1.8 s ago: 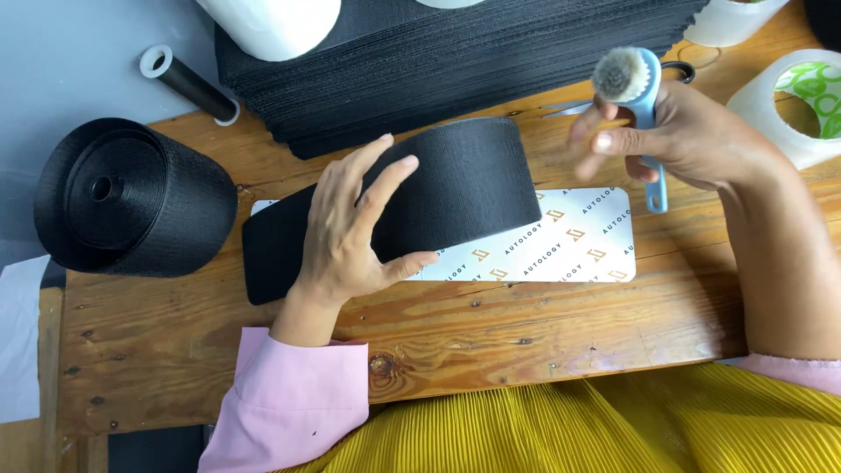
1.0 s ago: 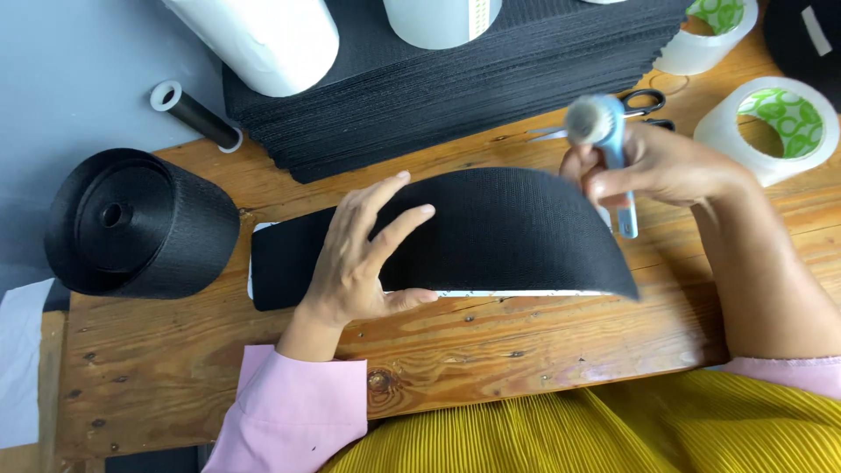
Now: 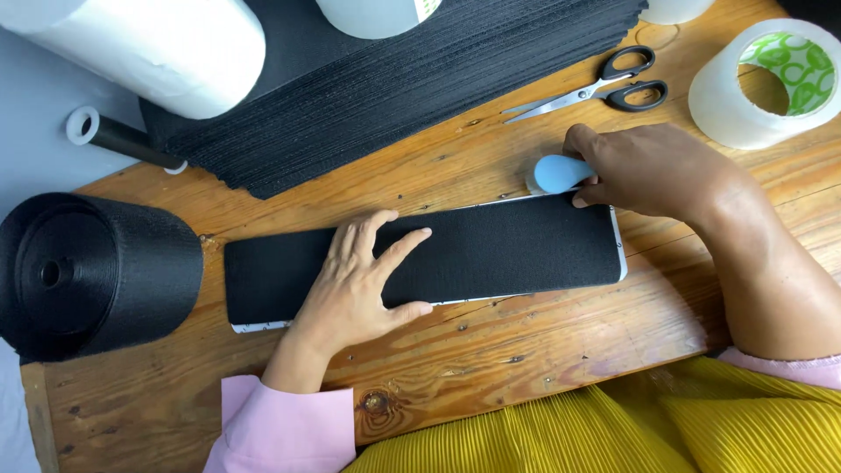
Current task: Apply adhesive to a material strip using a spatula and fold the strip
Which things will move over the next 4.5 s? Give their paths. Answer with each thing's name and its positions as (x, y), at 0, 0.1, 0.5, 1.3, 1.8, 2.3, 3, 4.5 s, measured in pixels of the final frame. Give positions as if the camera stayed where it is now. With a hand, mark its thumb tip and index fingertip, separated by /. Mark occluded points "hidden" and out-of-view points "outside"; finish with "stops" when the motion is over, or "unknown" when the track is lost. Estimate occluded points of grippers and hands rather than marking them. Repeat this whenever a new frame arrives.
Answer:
black fabric strip: (440, 263) (440, 260) (447, 260) (396, 266) (390, 258) (395, 259) (395, 266) (391, 265)
light blue brush: (573, 172) (575, 179) (578, 175) (561, 165) (584, 115) (584, 134) (586, 166) (591, 180)
white printed backing card: (453, 302) (453, 302) (464, 299) (523, 282) (518, 275) stops
left hand: (432, 305)/(426, 229) (434, 306)/(427, 228) (440, 306)/(428, 229) (506, 286)/(511, 218) (507, 279)/(507, 211) stops
right hand: (584, 203)/(586, 160) (584, 204)/(593, 161) (591, 189)/(594, 154) (569, 189)/(572, 153) (605, 135)/(575, 113) (617, 143)/(597, 128) (623, 151)/(592, 151) (631, 157)/(604, 159)

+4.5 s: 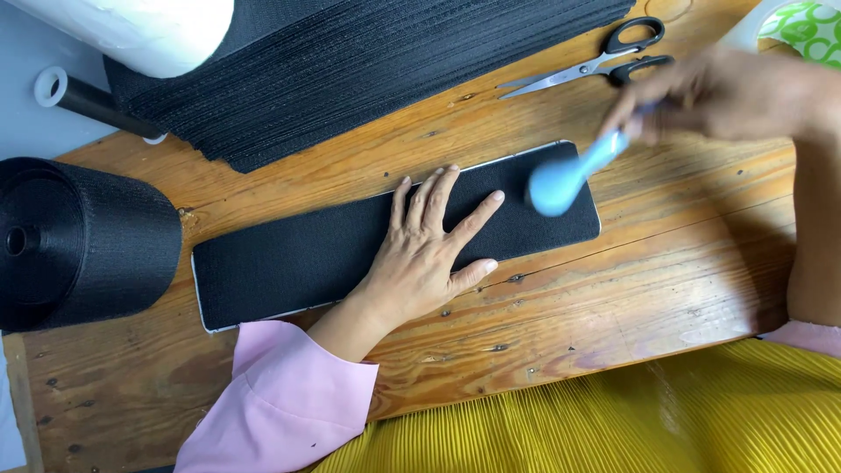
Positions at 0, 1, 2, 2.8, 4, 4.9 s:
light blue brush: (591, 160) (576, 138) (595, 113) (597, 150) (575, 126) (606, 92)
right hand: (635, 136)/(606, 138) (614, 112)/(589, 120) (626, 86)/(615, 67) (606, 101)/(590, 131) (600, 78)/(579, 103) (638, 20)/(610, 62)

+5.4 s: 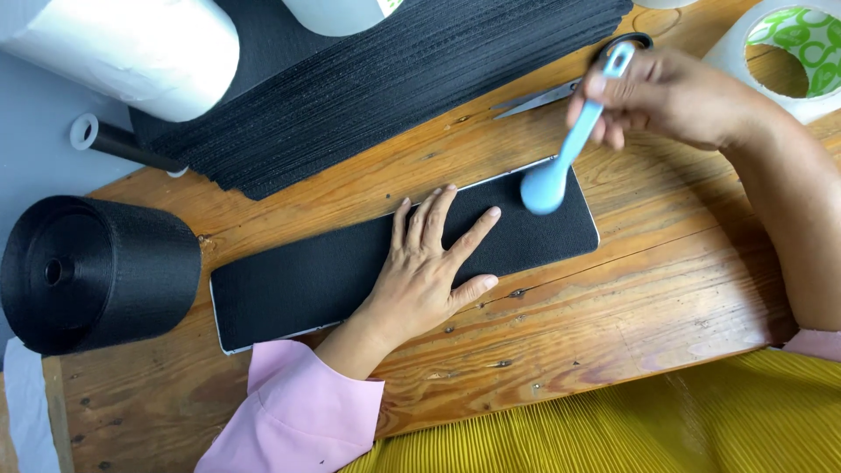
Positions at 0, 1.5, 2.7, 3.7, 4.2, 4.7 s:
light blue brush: (574, 142) (574, 164) (577, 164) (584, 138) (584, 114) (580, 120)
right hand: (587, 90)/(571, 123) (583, 111)/(568, 146) (581, 112)/(569, 150) (596, 80)/(579, 115) (622, 44)/(597, 72) (614, 49)/(589, 80)

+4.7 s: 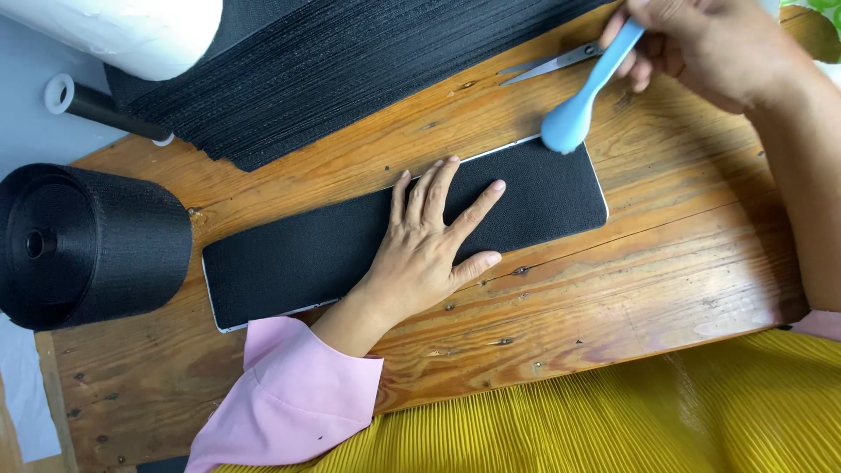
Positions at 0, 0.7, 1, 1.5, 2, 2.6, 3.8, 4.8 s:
light blue brush: (593, 85) (571, 160) (551, 100) (545, 103) (541, 108) (544, 160) (545, 137) (561, 114)
left hand: (499, 256)/(500, 186) (497, 254)/(479, 170) (502, 253)/(476, 166) (511, 258)/(467, 157) (514, 261)/(464, 155) (507, 253)/(465, 150) (487, 259)/(452, 155) (497, 253)/(450, 158)
right hand: (634, 4)/(604, 41) (583, 102)/(569, 132) (586, 42)/(560, 70) (579, 55)/(553, 79) (576, 59)/(553, 83) (555, 110)/(540, 141) (569, 87)/(546, 118) (605, 45)/(579, 75)

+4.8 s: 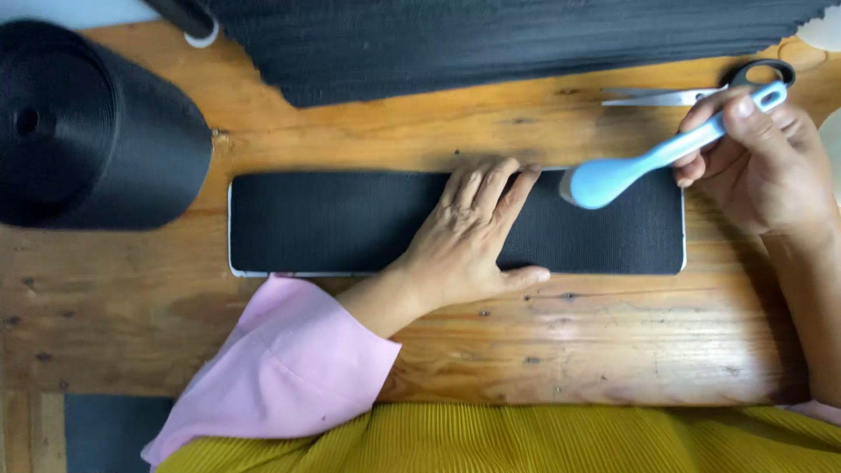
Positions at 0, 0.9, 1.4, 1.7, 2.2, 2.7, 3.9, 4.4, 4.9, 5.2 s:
black fabric strip: (414, 221) (418, 223) (416, 227) (416, 224) (418, 223) (417, 224) (416, 224) (417, 224) (517, 224) (511, 217)
light blue brush: (657, 158) (640, 148) (640, 154) (642, 148) (636, 151) (631, 157) (647, 132) (627, 152) (657, 143) (674, 130)
white printed backing card: (230, 234) (230, 234) (230, 234) (230, 234) (230, 234) (230, 234) (230, 234) (230, 234) (253, 248) (275, 248)
left hand: (546, 276)/(534, 168) (552, 276)/(534, 168) (550, 276)/(533, 171) (550, 274)/(534, 170) (550, 274)/(534, 169) (551, 275)/(535, 169) (552, 274)/(535, 168) (552, 277)/(524, 177) (538, 279)/(533, 162) (519, 270)/(514, 169)
right hand: (738, 106)/(689, 124) (699, 103)/(658, 120) (701, 106)/(663, 128) (703, 104)/(660, 121) (696, 111)/(653, 126) (686, 116)/(652, 136) (712, 85)/(668, 108) (688, 118)/(643, 133) (712, 89)/(671, 115) (739, 77)/(692, 102)

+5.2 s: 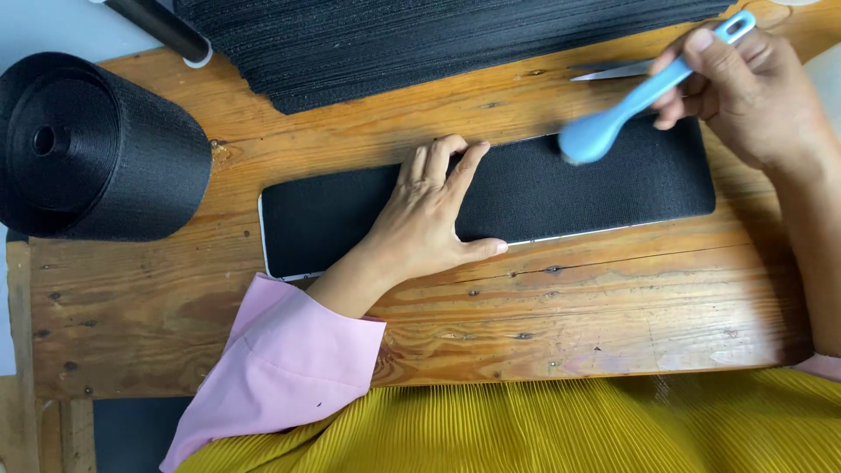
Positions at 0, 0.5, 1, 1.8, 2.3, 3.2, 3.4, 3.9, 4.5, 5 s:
light blue brush: (641, 97) (606, 122) (598, 131) (569, 97) (567, 155) (552, 170) (550, 100) (556, 99) (567, 109) (551, 124)
white printed backing card: (263, 236) (522, 242) (515, 243) stops
left hand: (502, 247)/(486, 148) (505, 246)/(487, 147) (507, 247)/(486, 145) (510, 248)/(483, 157) (510, 247)/(485, 144) (519, 253)/(482, 125) stops
right hand: (694, 36)/(656, 68) (646, 77)/(612, 102) (638, 86)/(605, 109) (616, 48)/(586, 75) (592, 105)/(572, 129) (569, 120)/(550, 147) (593, 61)/(562, 82) (599, 58)/(568, 79) (604, 57)/(581, 86) (587, 77)/(561, 103)

